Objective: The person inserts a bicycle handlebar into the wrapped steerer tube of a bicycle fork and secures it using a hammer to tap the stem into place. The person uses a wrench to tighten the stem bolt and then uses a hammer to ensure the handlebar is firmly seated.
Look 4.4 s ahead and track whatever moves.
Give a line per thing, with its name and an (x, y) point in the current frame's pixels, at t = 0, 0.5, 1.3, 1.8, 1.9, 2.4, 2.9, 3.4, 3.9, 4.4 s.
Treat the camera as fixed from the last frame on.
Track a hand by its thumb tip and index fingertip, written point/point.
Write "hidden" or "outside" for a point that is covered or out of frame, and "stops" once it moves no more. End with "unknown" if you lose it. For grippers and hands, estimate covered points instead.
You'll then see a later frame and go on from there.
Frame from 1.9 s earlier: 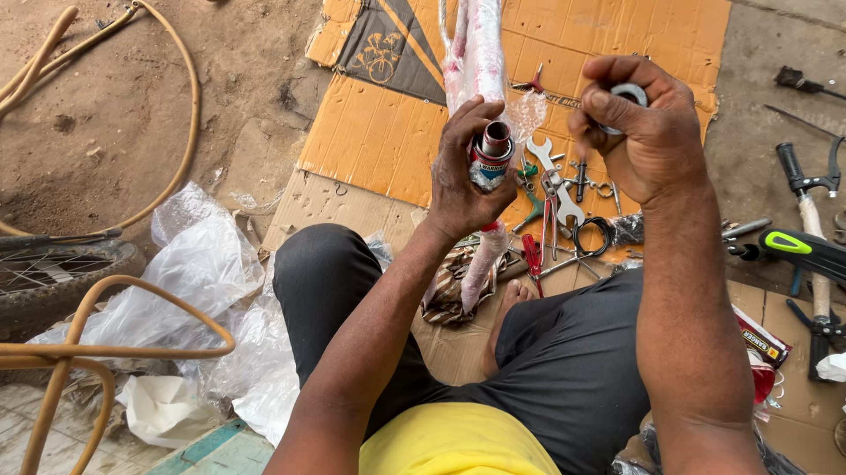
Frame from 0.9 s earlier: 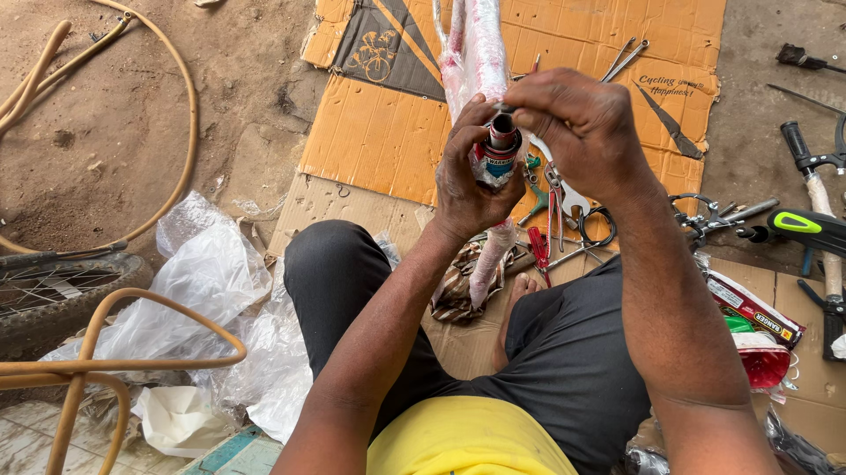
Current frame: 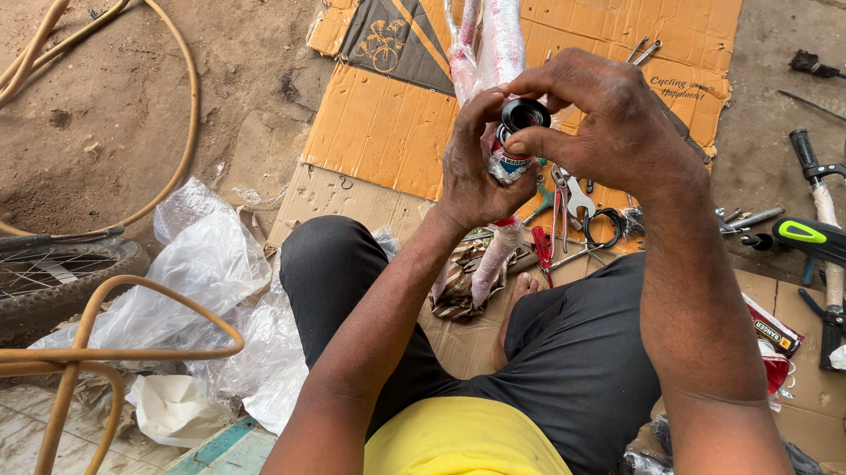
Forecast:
bubble-wrapped red bicycle frame: (501, 63) (496, 62) (501, 58) (497, 37) (501, 42) (509, 25) (503, 22) (499, 52) (500, 48) (499, 59)
bubble-wrapped red bicycle fork: (506, 235) (504, 236) (507, 239) (514, 235) (514, 238) (521, 232) (513, 230) (510, 232) (509, 232) (487, 236)
black threaded headset ring: (525, 116) (519, 120) (527, 128) (505, 111) (515, 134) (504, 108) (505, 114) (507, 121) stops
left hand: (532, 160)/(491, 91) (525, 168)/(492, 103) (526, 163)/(484, 114) (519, 164)/(483, 120) (518, 164)/(481, 124) (520, 164)/(482, 119) (517, 166)/(484, 118) (524, 159)/(486, 122) (527, 162)/(489, 125) (487, 182)/(476, 122)
right hand: (515, 150)/(518, 96) (517, 143)/(543, 95) (495, 152)/(471, 112) (480, 132)/(507, 112) (482, 132)/(480, 109) (485, 132)/(514, 109) (470, 114)/(478, 96) (498, 127)/(514, 99) (510, 111)/(508, 87) (468, 155)/(518, 87)

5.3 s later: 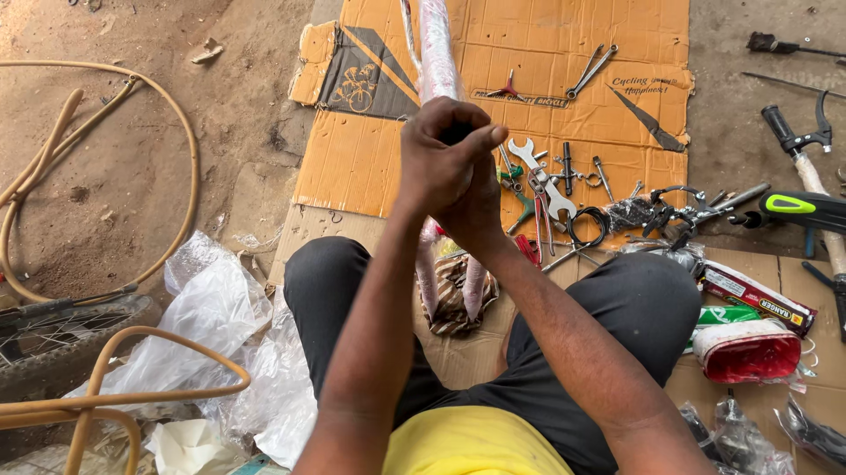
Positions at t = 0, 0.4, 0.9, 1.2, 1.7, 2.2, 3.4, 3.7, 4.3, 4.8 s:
bubble-wrapped red bicycle frame: (438, 74) (441, 76) (449, 77) (445, 74) (437, 67) (442, 74) (447, 72) (446, 66) (453, 70) (459, 74)
bubble-wrapped red bicycle fork: (473, 273) (476, 275) (479, 274) (477, 274) (475, 268) (429, 237) (477, 266) (475, 264) (479, 259) (458, 232)
black threaded headset ring: (453, 131) (459, 130) (458, 137) (459, 137) (447, 129) (459, 142) (468, 137) (469, 136) (473, 131) (482, 133)
left hand: (502, 121)/(483, 113) (499, 117)/(473, 105) (488, 133)/(433, 99) (493, 135)/(474, 115) (487, 126)/(443, 95) (481, 154)/(483, 117) (476, 144)/(444, 103) (509, 134)/(461, 93) (489, 142)/(435, 91) (434, 123)/(419, 102)
right hand: (425, 185)/(461, 139) (431, 187)/(460, 145) (428, 183)/(455, 141) (420, 183)/(457, 136) (420, 186)/(452, 139) (431, 199)/(469, 156) (439, 186)/(477, 142) (436, 185)/(465, 142) (438, 187)/(472, 143) (442, 191)/(489, 137)

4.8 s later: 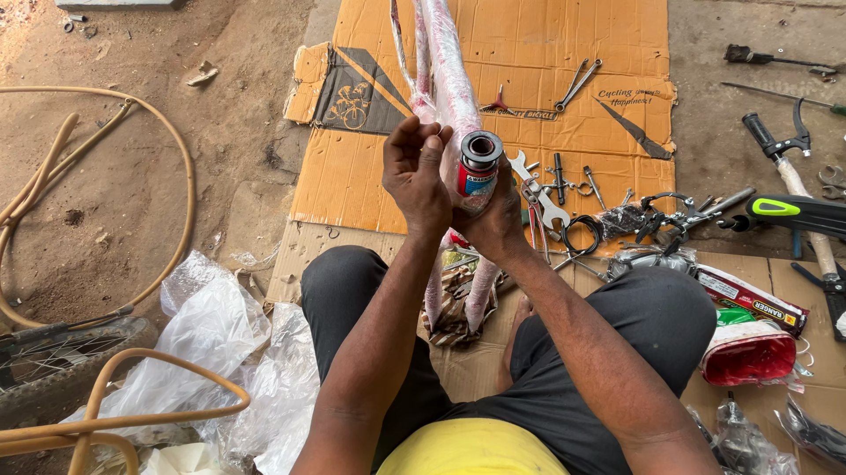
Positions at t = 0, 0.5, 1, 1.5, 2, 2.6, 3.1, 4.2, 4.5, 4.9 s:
bubble-wrapped red bicycle frame: (456, 90) (450, 92) (432, 87) (444, 95) (441, 94) (444, 99) (441, 95) stops
bubble-wrapped red bicycle fork: (460, 245) (459, 248) (460, 245) (479, 251) stops
black threaded headset ring: (481, 146) (475, 148) (450, 146) (463, 148) (457, 159) (465, 158) (468, 147) (476, 150) (477, 149) (473, 144)
left hand: (433, 139)/(417, 119) (466, 156)/(450, 128) (478, 168)/(439, 112) (492, 180)/(442, 124) (485, 178)/(436, 122) (492, 181)/(444, 124) (495, 186)/(452, 129) stops
right hand: (443, 204)/(488, 150) (439, 204)/(482, 147) (488, 174)/(482, 142) (445, 165)/(472, 132) (434, 158)/(434, 146) (436, 180)/(437, 148) (446, 157)/(474, 127) (445, 176)/(468, 127) (442, 174)/(469, 131) (460, 160)/(479, 127)

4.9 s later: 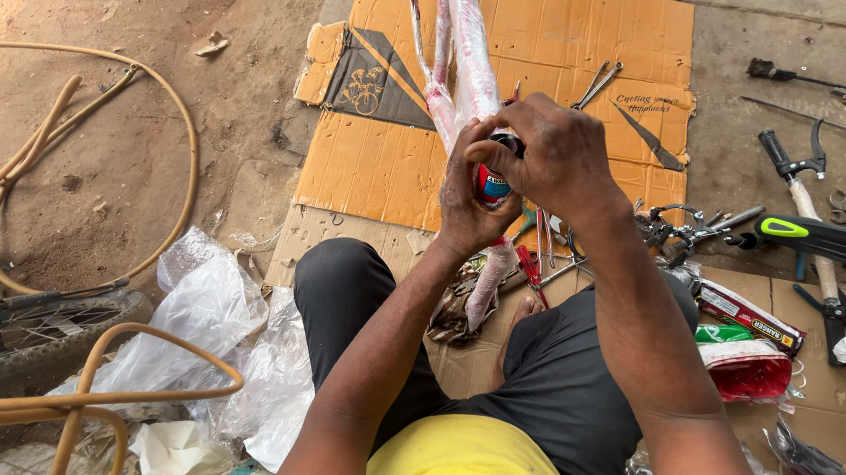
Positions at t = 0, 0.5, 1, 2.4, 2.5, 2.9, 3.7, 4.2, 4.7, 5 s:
right hand: (490, 160)/(511, 128) (480, 163)/(478, 136) (484, 156)/(509, 127) (482, 174)/(471, 140) (469, 169)/(506, 133) (482, 153)/(498, 126) (474, 172)/(472, 138) (476, 166)/(512, 122) (473, 185)/(469, 137) (479, 182)/(475, 117)

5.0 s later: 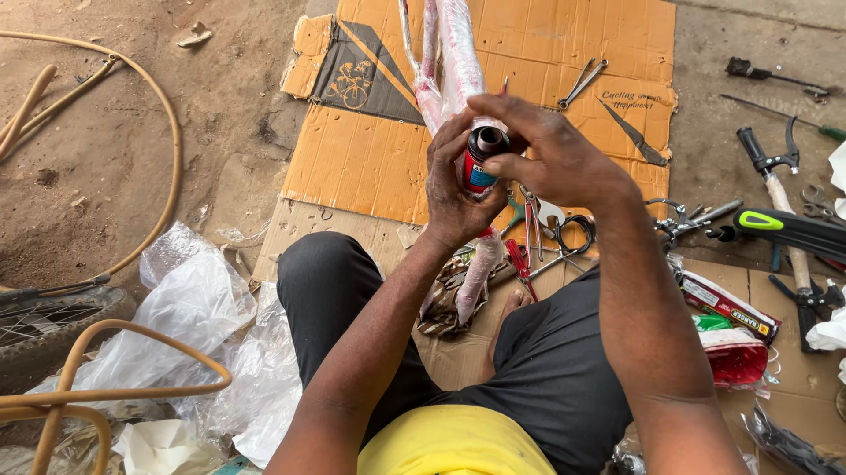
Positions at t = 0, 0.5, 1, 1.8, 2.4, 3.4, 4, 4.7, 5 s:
left hand: (502, 171)/(470, 131) (502, 176)/(470, 130) (501, 173)/(467, 131) (498, 174)/(459, 130) (497, 172)/(451, 120) (497, 173)/(449, 120) (497, 168)/(452, 117) stops
right hand: (464, 171)/(460, 106) (464, 149)/(488, 108) (473, 164)/(464, 122) (460, 152)/(482, 113) (463, 160)/(475, 116) (454, 162)/(472, 110) (455, 164)/(454, 124) (461, 152)/(458, 121) (454, 149)/(456, 124)

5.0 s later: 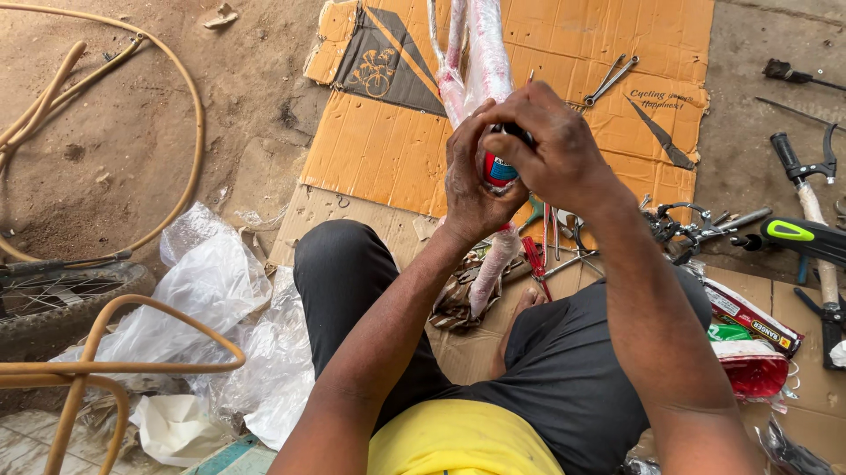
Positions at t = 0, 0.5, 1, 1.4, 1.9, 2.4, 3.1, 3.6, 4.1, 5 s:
bubble-wrapped red bicycle frame: (488, 73) (491, 69) outside (475, 92) (470, 97) (466, 99) (465, 92) (465, 88) (479, 70) (477, 74)
bubble-wrapped red bicycle fork: (505, 239) (510, 238) (474, 179) (462, 160) (457, 177) (460, 162) (447, 159) (445, 154) (472, 161) (473, 162)
black threaded headset ring: (510, 133) (507, 139) (476, 34) (462, 17) (456, 4) hidden hidden hidden hidden (484, 7)
left hand: (524, 165)/(484, 110) (531, 173)/(508, 113) (535, 25)/(483, 0) (497, 15)/outside outside/(481, 7) outside/(477, 30) unknown
right hand: (479, 144)/(483, 119) (526, 116)/(514, 104) (458, 187)/(474, 171) (484, 136)/(483, 122) (446, 184)/(468, 149) (493, 147)/(497, 147) (451, 145)/(485, 128) (419, 171)/(474, 142) (448, 190)/(464, 154) (476, 184)/(480, 173)

